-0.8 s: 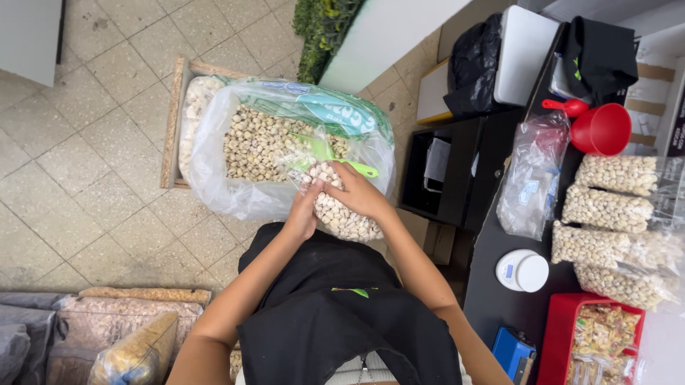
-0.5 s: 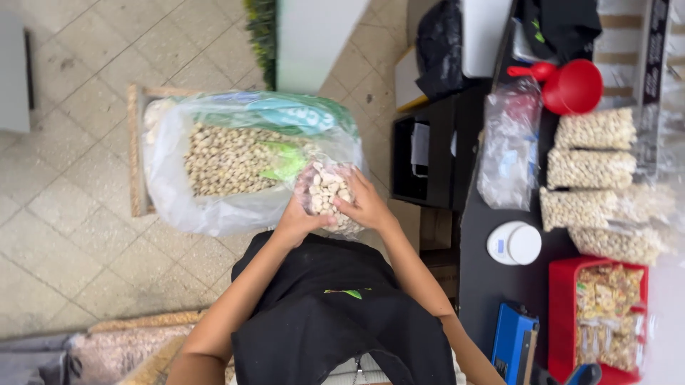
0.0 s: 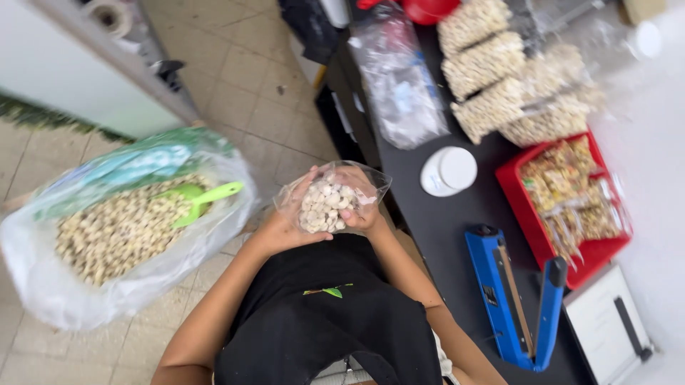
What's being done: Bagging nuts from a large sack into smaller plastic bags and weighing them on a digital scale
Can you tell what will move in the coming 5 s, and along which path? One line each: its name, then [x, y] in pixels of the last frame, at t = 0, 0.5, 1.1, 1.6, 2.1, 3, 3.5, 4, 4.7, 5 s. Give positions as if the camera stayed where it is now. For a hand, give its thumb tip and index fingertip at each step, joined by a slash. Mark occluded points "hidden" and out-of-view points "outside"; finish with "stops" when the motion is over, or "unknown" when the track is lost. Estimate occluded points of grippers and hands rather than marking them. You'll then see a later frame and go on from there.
clear plastic bag of nuts: [329, 201] [448, 194] [500, 162] [488, 157] [489, 156] [489, 156] [487, 156] [419, 164] [277, 212] [248, 224]
left hand: [330, 241]/[315, 172] [441, 213]/[462, 162] [500, 177]/[529, 126] [477, 180]/[497, 123] [369, 124]/[370, 113] [370, 134]/[370, 121] [473, 174]/[485, 123] [433, 188]/[422, 145] [261, 200]/[237, 197] [193, 209]/[199, 208]
right hand: [338, 216]/[332, 177] [439, 218]/[467, 183] [544, 172]/[530, 164] [509, 181]/[534, 163] [510, 255]/[493, 257] [505, 241]/[496, 238] [475, 175]/[523, 145] [419, 185]/[434, 146] [262, 223]/[245, 182] [207, 235]/[201, 201]

